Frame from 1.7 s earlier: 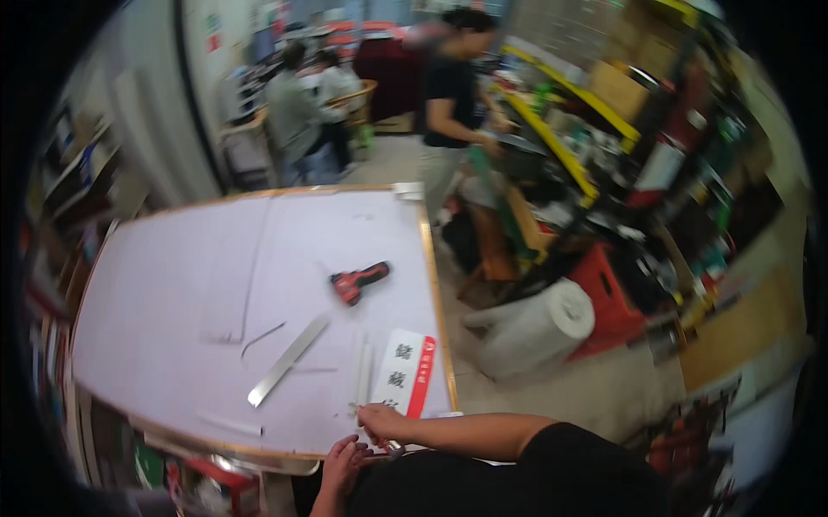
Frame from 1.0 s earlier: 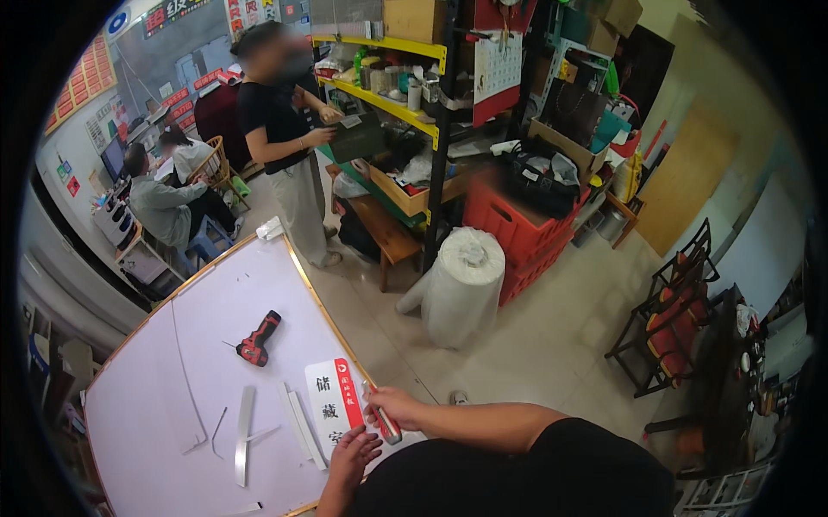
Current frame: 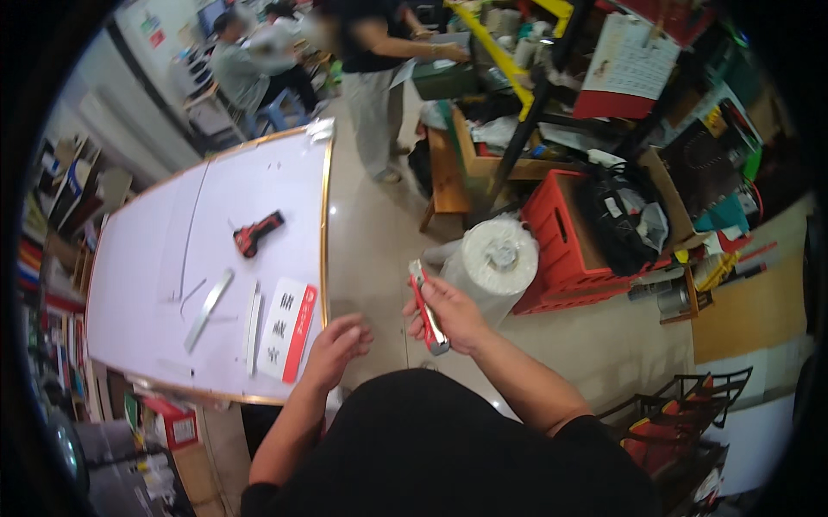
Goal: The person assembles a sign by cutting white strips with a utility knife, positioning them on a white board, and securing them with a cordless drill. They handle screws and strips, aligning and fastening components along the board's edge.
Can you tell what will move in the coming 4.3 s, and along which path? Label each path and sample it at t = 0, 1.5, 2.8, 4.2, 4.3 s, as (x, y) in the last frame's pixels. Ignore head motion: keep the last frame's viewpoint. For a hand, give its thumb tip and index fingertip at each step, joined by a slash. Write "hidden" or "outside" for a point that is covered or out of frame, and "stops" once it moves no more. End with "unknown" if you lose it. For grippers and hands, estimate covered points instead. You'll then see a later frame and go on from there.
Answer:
red utility knife: (427, 308) (335, 279) (252, 176) (258, 224) (260, 223)
left hand: (353, 330)/(359, 318) (300, 273)/(317, 261) (225, 169)/(245, 173) (223, 232)/(238, 223) (224, 233)/(240, 223)
right hand: (426, 285)/(408, 287) (352, 289)/(367, 308) (270, 174)/(283, 200) (270, 216)/(288, 231) (273, 222)/(288, 231)

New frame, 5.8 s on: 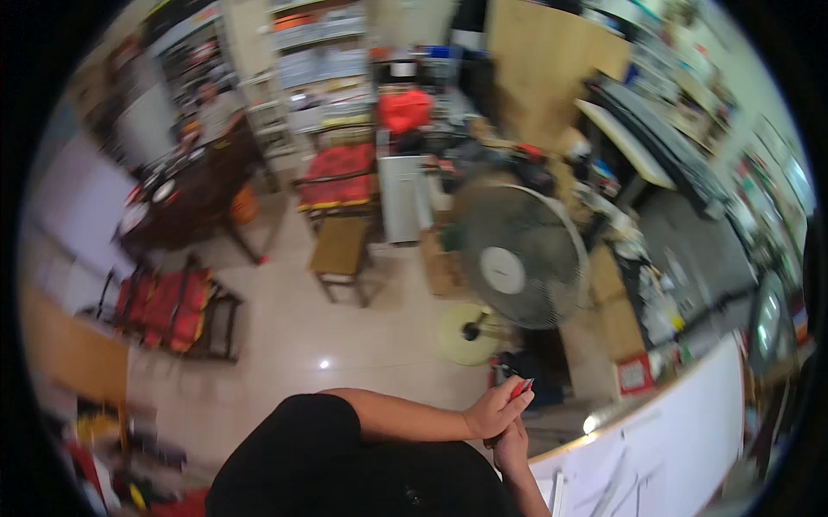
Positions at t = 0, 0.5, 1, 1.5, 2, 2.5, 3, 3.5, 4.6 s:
red utility knife: (515, 396) (297, 310) (203, 302) (184, 301) (178, 296) (194, 233) (186, 225) (184, 235) (298, 246)
lime green utility knife: hidden hidden hidden hidden (218, 147) (218, 147) (218, 147) (218, 147) (182, 231)
left hand: (527, 397)/(524, 396) (301, 298)/(308, 305) (201, 290)/(209, 295) (178, 303)/(185, 303) (164, 296)/(174, 295) (187, 234)/(194, 233) (184, 228)/(185, 228) (180, 240)/(183, 240) (295, 256)/(298, 253)
right hand: (506, 414)/(495, 406) (334, 326)/(326, 328) (233, 305)/(232, 313) (202, 308)/(206, 319) (198, 302)/(205, 307) (210, 233)/(214, 241) (247, 158)/(250, 158) (228, 147)/(228, 148) (193, 226)/(190, 230)

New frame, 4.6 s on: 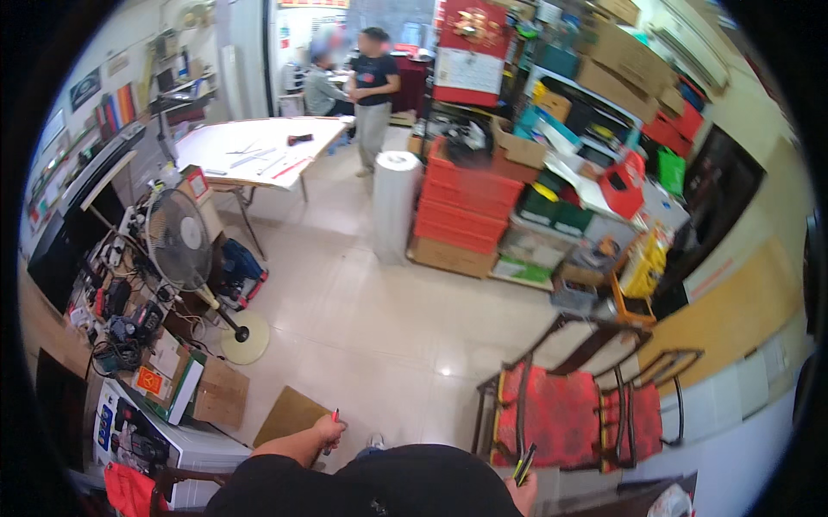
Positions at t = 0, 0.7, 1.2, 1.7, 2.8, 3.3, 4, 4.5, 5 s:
red utility knife: (333, 429) (298, 359) (266, 285) (248, 180) (248, 165) stops
lime green utility knife: (524, 465) (437, 282) (357, 211) (329, 188) (267, 179) (265, 186) (256, 195) (251, 199) (253, 201)
left hand: (344, 427)/(340, 431) (300, 363)/(301, 364) (271, 294)/(267, 295) (251, 189)/(248, 191) (246, 191)/(235, 198) stops
right hand: (505, 480)/(514, 478) (433, 290)/(435, 287) (355, 212)/(356, 212) (324, 183)/(325, 185) (264, 167)/(264, 171) (260, 173)/(260, 176) (252, 177)/(254, 177) stops

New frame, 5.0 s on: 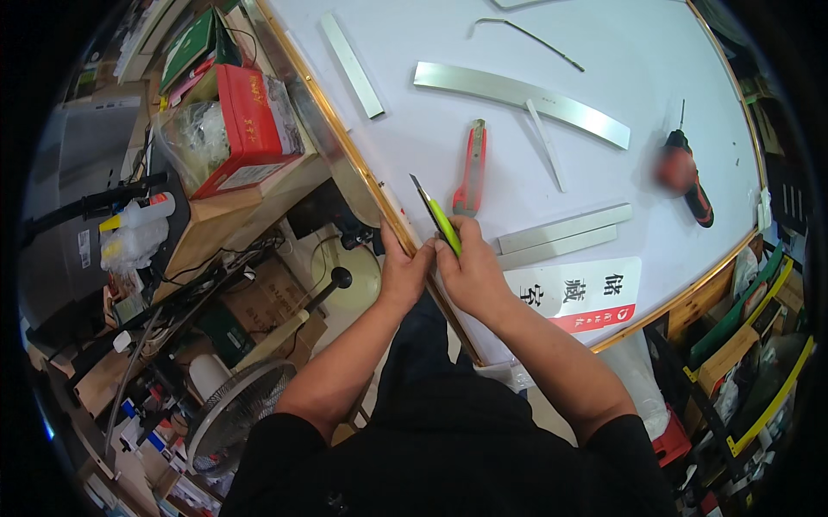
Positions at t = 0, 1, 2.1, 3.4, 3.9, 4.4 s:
lime green utility knife: (440, 220) (453, 205) (539, 197) stops
red and black cordless drill: (684, 176) (684, 176) (667, 166) (387, 159) (377, 160) (340, 166)
left hand: (428, 240)/(397, 208) (422, 237)/(383, 207) (395, 247)/(374, 229) (387, 182)/(381, 164) stops
right hand: (440, 243)/(452, 221) (451, 232)/(461, 212) (662, 207)/(677, 167) (398, 195)/(418, 169) (391, 196)/(409, 168) (386, 191)/(385, 164)

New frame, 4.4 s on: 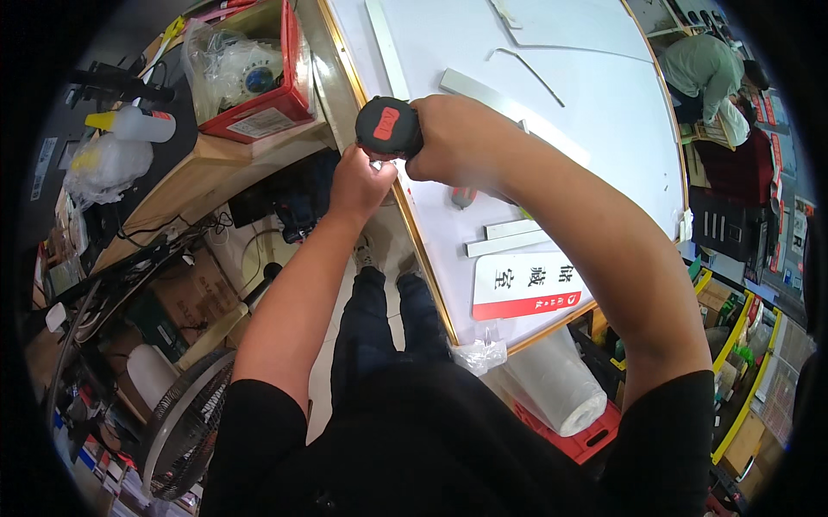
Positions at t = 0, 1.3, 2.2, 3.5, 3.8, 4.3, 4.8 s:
red and black cordless drill: (392, 131) (401, 128) (400, 132) (555, 184) (599, 230) (622, 226) (612, 216)
small screw: hidden hidden hidden hidden (521, 174) (502, 144) (481, 115)
left hand: (389, 163)/(382, 147) (389, 162)/(381, 143) (387, 164)/(380, 148) (439, 161)/(433, 151) (496, 179)/(496, 170) (423, 131)/(433, 120) (376, 167)/(380, 152)
right hand: (429, 163)/(425, 141) (428, 165)/(428, 142) (429, 168)/(428, 146) (538, 211)/(533, 195) (596, 238)/(577, 221) (613, 238)/(632, 224) (601, 236)/(616, 211)

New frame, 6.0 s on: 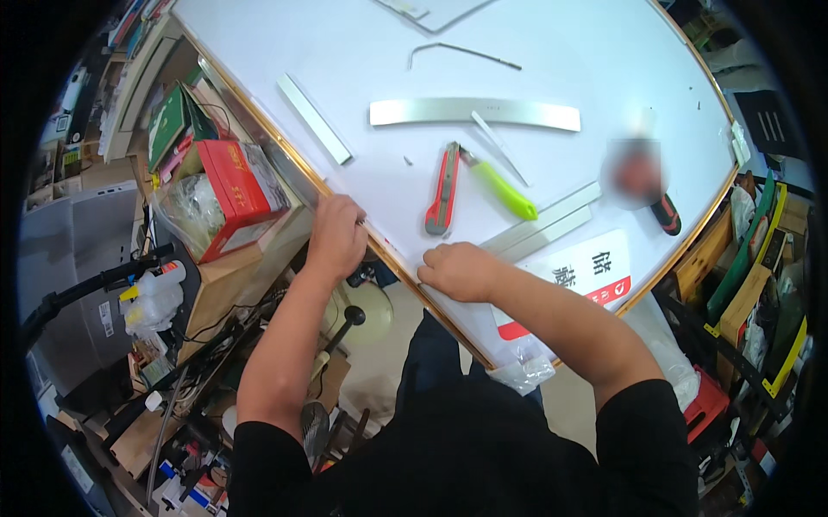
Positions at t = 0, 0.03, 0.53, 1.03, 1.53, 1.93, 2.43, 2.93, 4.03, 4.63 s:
red utility knife: (442, 190) (442, 190) (442, 190) (444, 190) (453, 157) stops
short white strip with red marks: (391, 249) (392, 248) (405, 231) (408, 229) (423, 183) stops
left hand: (356, 226)/(360, 219) (356, 225)/(359, 218) (368, 222)/(369, 204) (356, 229)/(335, 208) (348, 191)/(321, 180) (345, 195)/(323, 181) (344, 200)/(328, 185) (344, 199)/(326, 181) (338, 189)/(323, 186) (336, 184)/(321, 185)
right hand: (436, 282)/(436, 278) (438, 279)/(437, 275) (455, 262)/(452, 249) (435, 268)/(441, 251) (433, 225)/(440, 204) (334, 176)/(326, 163) (336, 183)/(327, 166) (338, 181)/(326, 165) (656, 215)/(666, 177) (649, 197)/(656, 156)

